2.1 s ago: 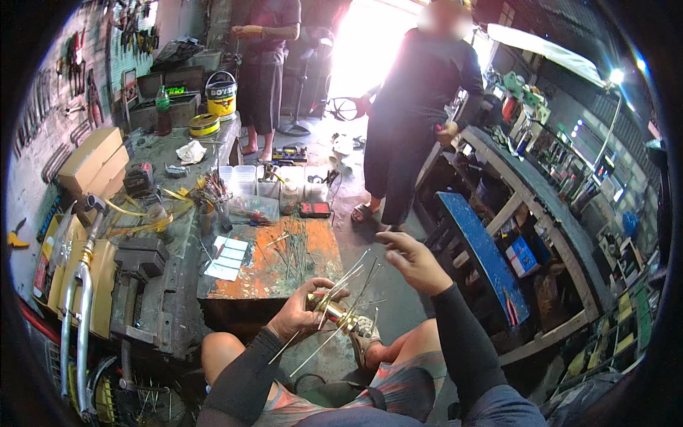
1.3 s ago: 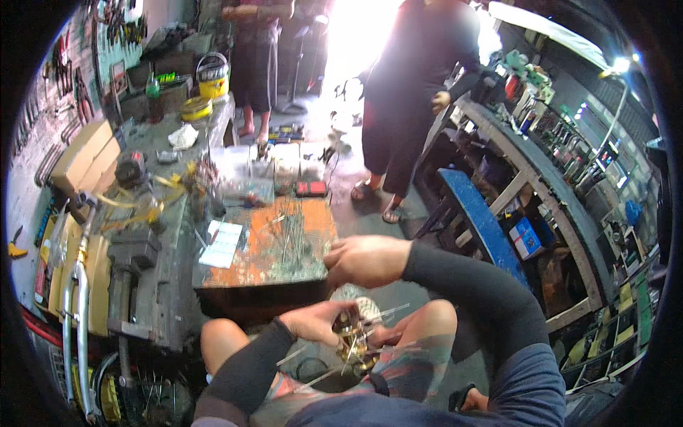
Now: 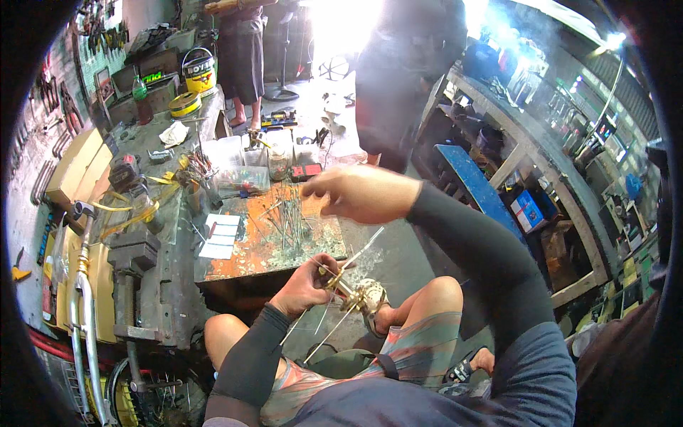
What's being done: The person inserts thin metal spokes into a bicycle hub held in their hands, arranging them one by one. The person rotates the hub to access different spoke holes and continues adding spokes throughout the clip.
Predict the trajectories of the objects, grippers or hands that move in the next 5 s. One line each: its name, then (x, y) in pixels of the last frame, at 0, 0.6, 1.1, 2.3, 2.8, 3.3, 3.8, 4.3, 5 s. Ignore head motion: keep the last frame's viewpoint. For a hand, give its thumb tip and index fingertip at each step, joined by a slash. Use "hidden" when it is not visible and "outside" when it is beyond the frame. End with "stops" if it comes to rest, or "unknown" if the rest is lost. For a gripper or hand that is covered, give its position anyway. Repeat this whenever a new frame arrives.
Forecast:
gold bicycle hub with spokes: (339, 287) (320, 264) (328, 266) (334, 286) (339, 291) stops
thin metal spoke: hidden (302, 259) (354, 260) (384, 227) (382, 234) (379, 237) (374, 239) (369, 240) (376, 243)
left hand: (331, 298)/(332, 272) (318, 276)/(303, 252) (317, 276)/(308, 255) (329, 290)/(321, 267) (333, 297)/(327, 275) (338, 301)/(331, 282) (341, 305)/(336, 284) (338, 302)/(337, 286) (337, 304)/(330, 281)
right hand: (325, 212)/(310, 197) (338, 263)/(339, 250) (380, 258)/(380, 258) (399, 241)/(397, 245) (396, 246)/(395, 249) (390, 247)/(387, 249) (387, 249)/(383, 251) stops

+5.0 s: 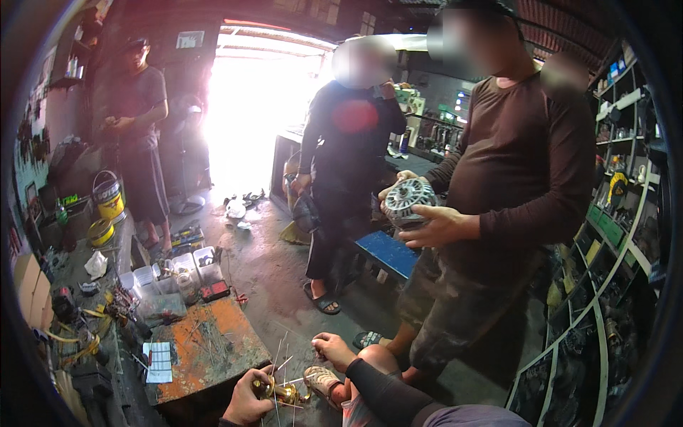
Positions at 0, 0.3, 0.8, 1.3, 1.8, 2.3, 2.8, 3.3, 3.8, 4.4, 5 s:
gold bicycle hub with spokes: (280, 392) (254, 376) (240, 373) (268, 384) (278, 390) (283, 392) (271, 382) (281, 389) (284, 393) (289, 396) (277, 386)
thin metal spoke: (302, 337) (287, 323) (261, 329) hidden hidden hidden hidden hidden hidden hidden hidden
left hand: (280, 400)/(266, 383) (245, 385)/(239, 366) (236, 383)/(224, 365) (272, 394)/(255, 374) (283, 401)/(268, 382) (287, 399)/(276, 382) (274, 392)/(266, 374) (282, 401)/(261, 380) (290, 403)/(275, 382) (292, 407)/(278, 380) (278, 399)/(259, 377)
right hand: (312, 340)/(310, 342) (306, 334)/(303, 334) (260, 342)/(255, 336) (282, 338)/(271, 333) (282, 367)/(270, 365) (291, 366)/(282, 364) (305, 350)/(304, 349) (278, 342)/(278, 332) (269, 355)/(268, 356) (259, 382)/(255, 375) (287, 377)/(281, 374)

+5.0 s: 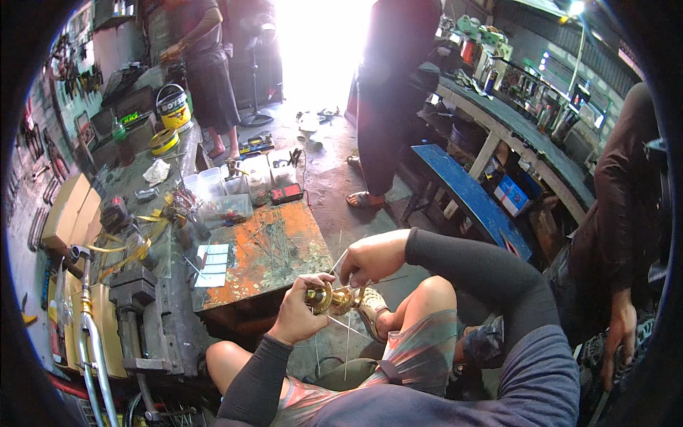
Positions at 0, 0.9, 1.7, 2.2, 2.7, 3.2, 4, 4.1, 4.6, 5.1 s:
gold bicycle hub with spokes: (337, 298) (334, 291) (338, 296) (333, 294) (337, 296) (339, 300) (342, 300) (333, 290) (307, 300) (286, 290)
thin metal spoke: hidden hidden (322, 287) (320, 285) (326, 283) (336, 287) (342, 290) (365, 289) (373, 226) (324, 224)
left hand: (335, 312)/(321, 285) (321, 300)/(316, 275) (331, 307)/(323, 274) (330, 305)/(318, 267) (340, 305)/(318, 262) (342, 309)/(334, 277) (340, 308)/(336, 278) (322, 296)/(312, 269) (297, 307)/(296, 283) (282, 301)/(273, 272)
right hand: (351, 289)/(344, 285) (370, 225)/(369, 226) (356, 279)/(354, 276) (354, 288)/(348, 277) (357, 288)/(358, 282) (359, 291)/(359, 287) (371, 298)/(373, 294) (381, 298)/(381, 295) (372, 251)/(373, 256) (329, 235)/(328, 238)

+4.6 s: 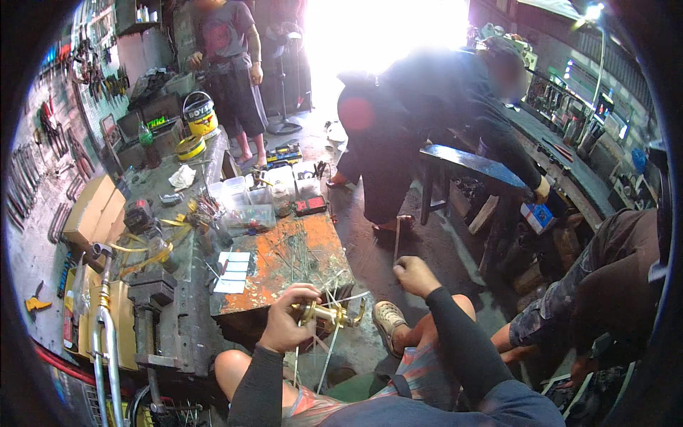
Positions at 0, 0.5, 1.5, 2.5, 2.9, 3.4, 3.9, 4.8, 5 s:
gold bicycle hub with spokes: (324, 313) (304, 301) (341, 312) (342, 314) (348, 320) (350, 318) (352, 313) (363, 327) (363, 323)
thin metal spoke: (397, 241) (347, 238) hidden hidden hidden hidden hidden hidden hidden
left hand: (314, 318)/(314, 296) (299, 311)/(292, 282) (341, 329)/(330, 286) (341, 330)/(334, 286) (345, 335)/(332, 279) (355, 330)/(329, 281) (359, 321)/(348, 292) (356, 338)/(361, 313) (358, 331)/(362, 306)
right hand: (395, 267)/(395, 272) (352, 249)/(351, 252) (352, 338)/(351, 320) (375, 295)/(377, 290) (367, 307)/(367, 303) (370, 311)/(370, 305) (374, 313)/(374, 309) (327, 251)/(328, 255) (313, 233)/(319, 235)

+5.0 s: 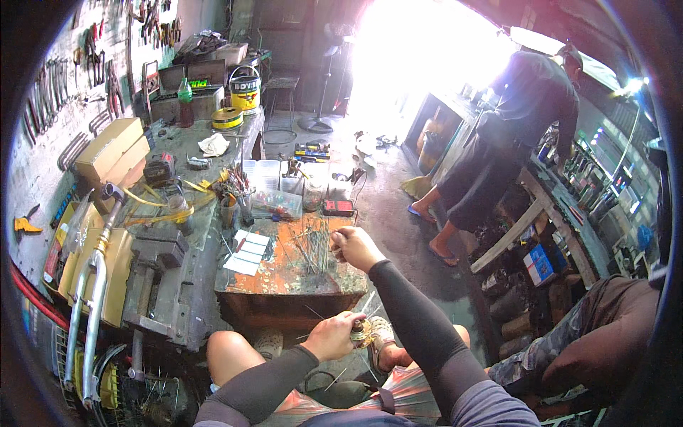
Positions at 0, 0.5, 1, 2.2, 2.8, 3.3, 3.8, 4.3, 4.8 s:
gold bicycle hub with spokes: (363, 332) (358, 319) (354, 326) (350, 317) (349, 320) (335, 327) (339, 315) (333, 299) (342, 302)
thin metal spoke: hidden hidden hidden hidden hidden hidden hidden (309, 288) (328, 298)
left hand: (356, 339)/(365, 316) (361, 327)/(357, 299) (356, 336)/(356, 309) (353, 328)/(356, 299) (356, 332)/(356, 302) (353, 334)/(353, 305) (359, 331)/(356, 303) (328, 304)/(325, 275) (347, 314)/(338, 279)
right hand: (335, 235)/(339, 239) (378, 316)/(378, 302) (394, 339)/(388, 334) (387, 317)/(394, 314) (367, 315)/(367, 311) (354, 324)/(353, 315) (351, 316)/(355, 311) (431, 279)/(428, 287) (361, 313)/(361, 303)

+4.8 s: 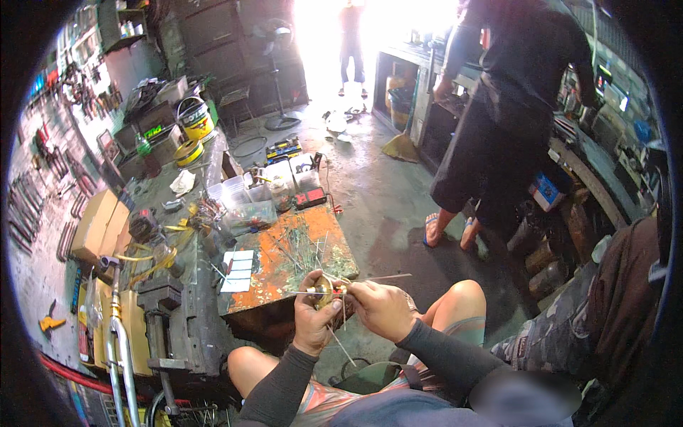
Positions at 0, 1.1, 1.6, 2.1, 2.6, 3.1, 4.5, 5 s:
gold bicycle hub with spokes: (331, 292) (328, 289) (255, 282) (319, 303) (338, 303) (345, 301) (328, 293) (327, 289)
thin metal spoke: (315, 292) (353, 295) hidden hidden hidden hidden hidden hidden
left hand: (339, 303)/(321, 271) (330, 297)/(315, 269) (264, 288)/(242, 263) (328, 318)/(302, 269) (343, 314)/(339, 284) (353, 313)/(350, 282) (338, 307)/(326, 276) (327, 301)/(313, 274)
right hand: (353, 299)/(349, 288) (371, 299)/(369, 293) (388, 277)/(389, 275) (349, 253)/(342, 255) (371, 304)/(376, 299) (391, 295)/(382, 293) (364, 260)/(367, 254) (355, 312)/(352, 295)

